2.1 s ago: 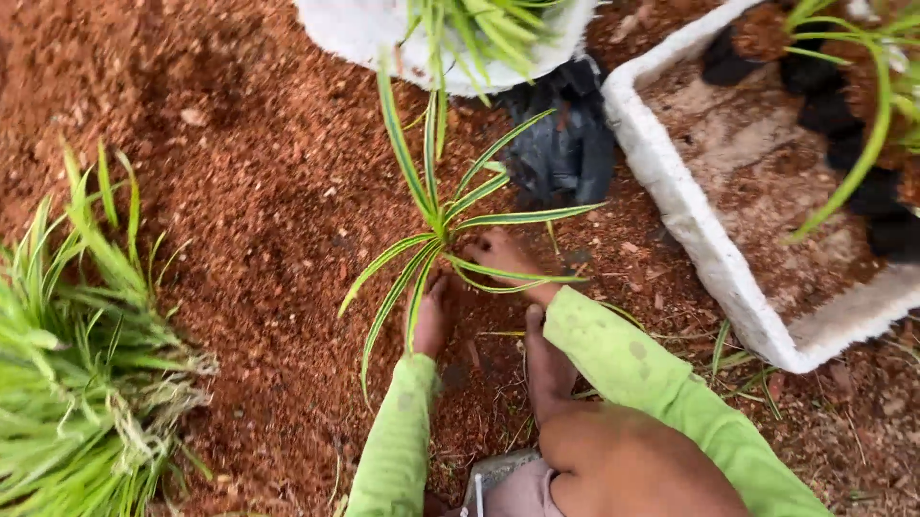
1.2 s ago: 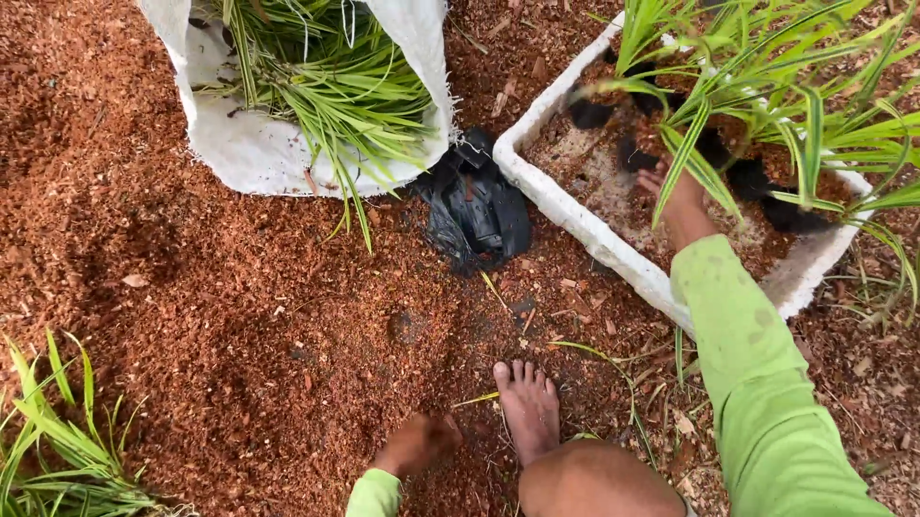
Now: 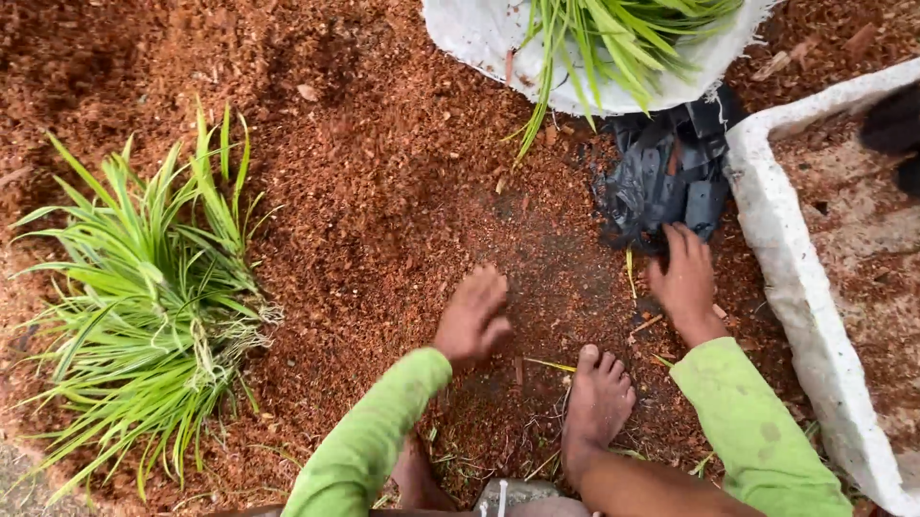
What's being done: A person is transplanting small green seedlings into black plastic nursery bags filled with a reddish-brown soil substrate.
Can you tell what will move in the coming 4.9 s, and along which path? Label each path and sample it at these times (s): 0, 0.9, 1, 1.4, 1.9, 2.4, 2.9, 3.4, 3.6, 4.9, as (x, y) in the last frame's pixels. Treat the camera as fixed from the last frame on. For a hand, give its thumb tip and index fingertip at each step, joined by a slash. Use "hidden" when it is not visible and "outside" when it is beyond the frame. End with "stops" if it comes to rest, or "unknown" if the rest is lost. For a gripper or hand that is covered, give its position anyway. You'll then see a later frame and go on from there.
black plastic nursery bag: (661, 241) (629, 293) (586, 320) (507, 380) (442, 383) (445, 415) (468, 419) (449, 415) (450, 410) (441, 363)
left hand: (503, 322)/(503, 282) (474, 327)/(468, 294) (526, 372)/(494, 288) (486, 370)/(495, 380) (457, 437)/(400, 367) (417, 403)/(433, 396) (449, 451)/(450, 429) (416, 433)/(418, 411) (423, 419)/(431, 415) (478, 369)/(454, 347)
right hand: (655, 258)/(665, 225) (626, 296)/(630, 264) (588, 324)/(584, 284) (550, 350)/(551, 323) (483, 360)/(502, 359) (481, 387)/(481, 347) (481, 393)/(512, 387) (469, 379)/(492, 383) (466, 402)/(476, 374) (445, 371)/(464, 356)

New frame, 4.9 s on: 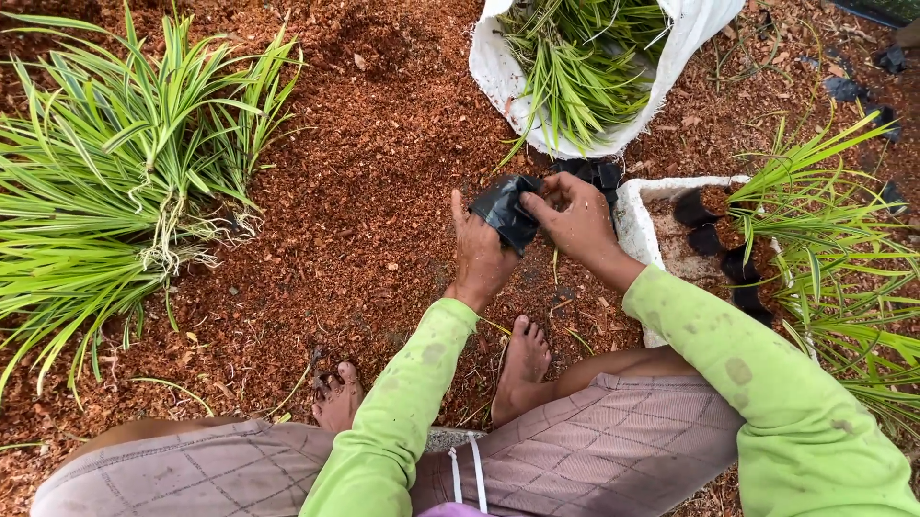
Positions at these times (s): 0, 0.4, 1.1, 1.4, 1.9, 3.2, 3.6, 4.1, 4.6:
black plastic nursery bag: (506, 211) (503, 209) (509, 206) (500, 204) (474, 217) (466, 223) (471, 228) (474, 211) (488, 216)
left hand: (516, 233)/(515, 204) (512, 228)/(514, 220) (515, 236)/(516, 227) (496, 228)/(487, 224) (486, 246)/(493, 235) (460, 181)/(424, 179) (489, 207)/(484, 189) (454, 216)/(448, 198) (510, 175)/(494, 201)
right hand: (527, 197)/(538, 193) (538, 202)/(537, 200) (551, 188)/(550, 187) (539, 191)/(534, 179) (487, 224)/(482, 223) (482, 230)/(473, 220) (482, 250)/(481, 241) (489, 220)/(484, 195) (490, 226)/(484, 212)

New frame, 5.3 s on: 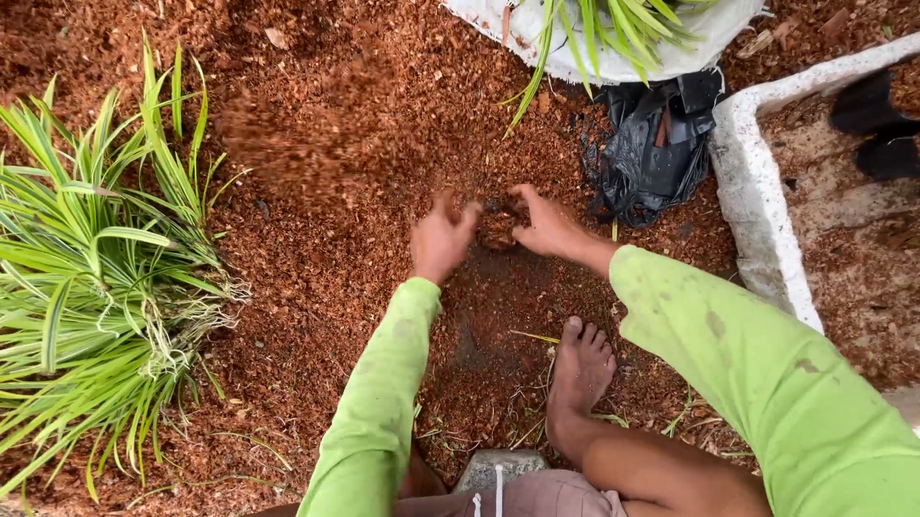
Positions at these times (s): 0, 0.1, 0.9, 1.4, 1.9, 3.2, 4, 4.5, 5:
black plastic nursery bag: (499, 225) (500, 234) (501, 232) (507, 240) (515, 248) (506, 264) (517, 263) stops
light green seedling with long leaves: hidden hidden hidden hidden hidden (241, 205) (368, 202) (558, 185) (515, 200)
small thin dark green seedling: hidden hidden hidden hidden hidden (107, 423) (107, 423) (240, 252) (253, 300)
left hand: (461, 203)/(448, 192) (486, 241)/(484, 219) (504, 264)/(505, 254) (507, 269)/(517, 252) (501, 246)/(506, 233) (233, 269)/(235, 262) (385, 269)/(383, 263) (308, 280)/(308, 277) (509, 269)/(511, 258)
right hand: (519, 236)/(518, 210) (515, 232)/(514, 220) (509, 224)/(518, 237) (519, 227)/(526, 234) (528, 232)/(536, 241) (506, 243)/(503, 240) (474, 279)/(477, 262) (534, 225)/(541, 235) (528, 252)/(521, 218)

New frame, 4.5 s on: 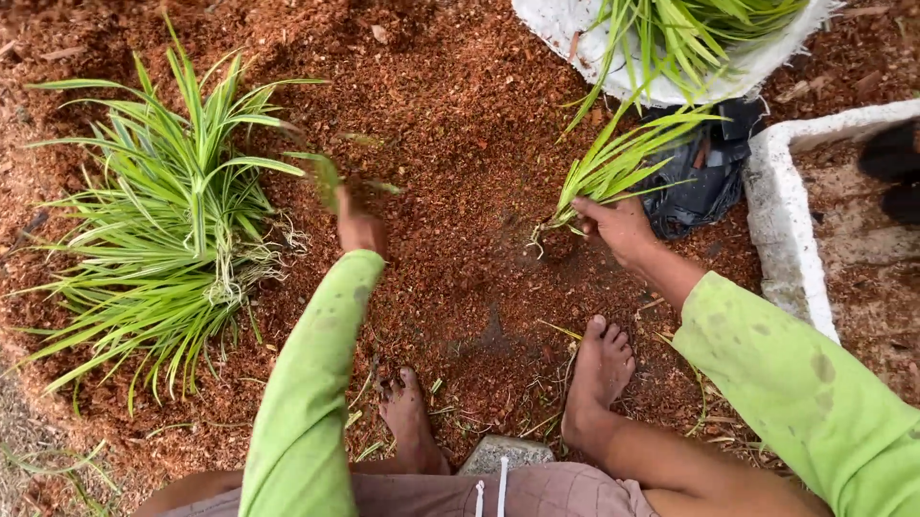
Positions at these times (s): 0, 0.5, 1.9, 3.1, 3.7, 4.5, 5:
black plastic nursery bag: (561, 241) (561, 241) (555, 216) (560, 222) (557, 213) stops
light green seedling with long leaves: (601, 175) (563, 177) (659, 171) (609, 182) (586, 220) (597, 232) (597, 215)
small thin dark green seedling: (331, 180) (317, 246) stops
left hand: (369, 230)/(367, 229) (552, 230)/(555, 224) (557, 245)/(553, 206) (560, 262)/(559, 247) (448, 190)/(456, 172) (524, 142)/(532, 124) (525, 250)/(544, 240)
right hand: (575, 207)/(580, 217) (570, 222)/(566, 196) (631, 177)/(637, 170) (584, 194)/(588, 195) (575, 234)/(568, 225) (591, 236)/(571, 227) (578, 232)/(574, 217)

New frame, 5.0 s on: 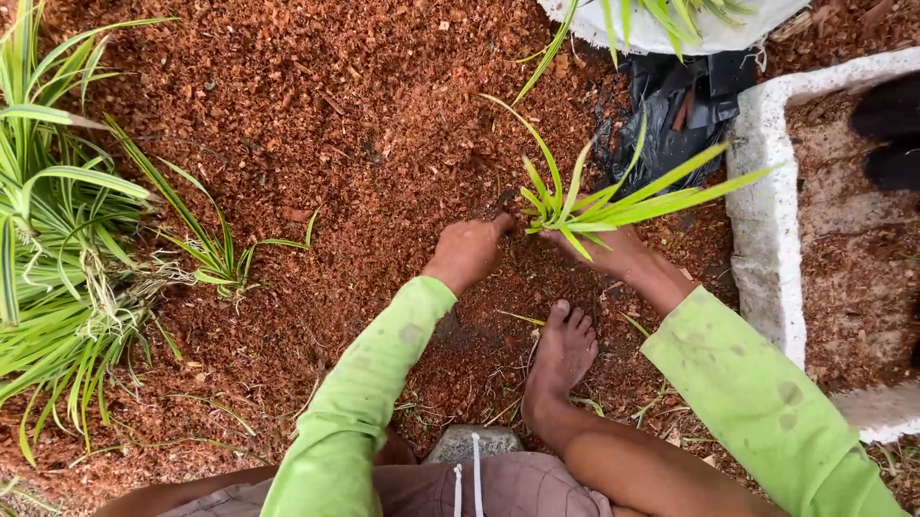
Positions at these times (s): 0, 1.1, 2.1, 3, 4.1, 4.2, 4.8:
black plastic nursery bag: (520, 220) (526, 229) (537, 247) (536, 249) (550, 244) (549, 243) (559, 249)
light green seedling with long leaves: (568, 213) (545, 271) (556, 283) (555, 243) (576, 197) stops
left hand: (484, 249)/(506, 235) (509, 208)/(534, 199) (508, 230)/(534, 201) (513, 240)/(529, 211) (511, 256)/(499, 223) (545, 241)/(519, 208) (544, 272)/(535, 248)
right hand: (546, 237)/(541, 212) (547, 278)/(542, 244) (554, 283)/(549, 258) (559, 252)/(551, 231) (563, 234)/(565, 210) (564, 234)/(565, 211) (569, 240)/(568, 213)

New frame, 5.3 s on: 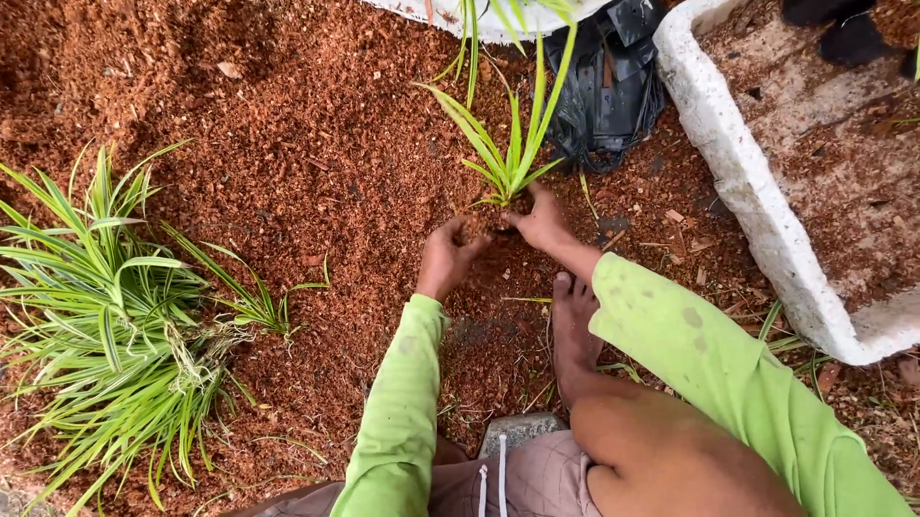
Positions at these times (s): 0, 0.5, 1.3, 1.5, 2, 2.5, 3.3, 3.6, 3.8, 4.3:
black plastic nursery bag: (493, 221) (508, 220) (511, 225) (502, 225) (495, 225) (501, 229) (497, 217) (501, 226) (501, 220) (527, 231)
light green seedling with long leaves: (512, 165) (508, 173) (526, 177) (520, 176) (501, 180) (509, 185) (496, 168) (500, 176) (500, 180) (559, 206)
left hand: (489, 248)/(479, 227) (493, 225)/(481, 185) (419, 273)/(403, 258) (452, 278)/(445, 262) (481, 228)/(476, 209) (456, 239)/(471, 225) (469, 251)/(484, 226) (484, 247)/(488, 225) (483, 239)/(484, 233) (502, 235)/(516, 219)
right hand: (506, 216)/(521, 196) (527, 218)/(527, 229) (519, 241)/(521, 235) (509, 246)/(508, 232) (508, 233)/(507, 196) (519, 230)/(522, 198) (512, 238)/(515, 230) (513, 230)/(519, 228) (506, 222)/(515, 190) (537, 244)/(532, 229)

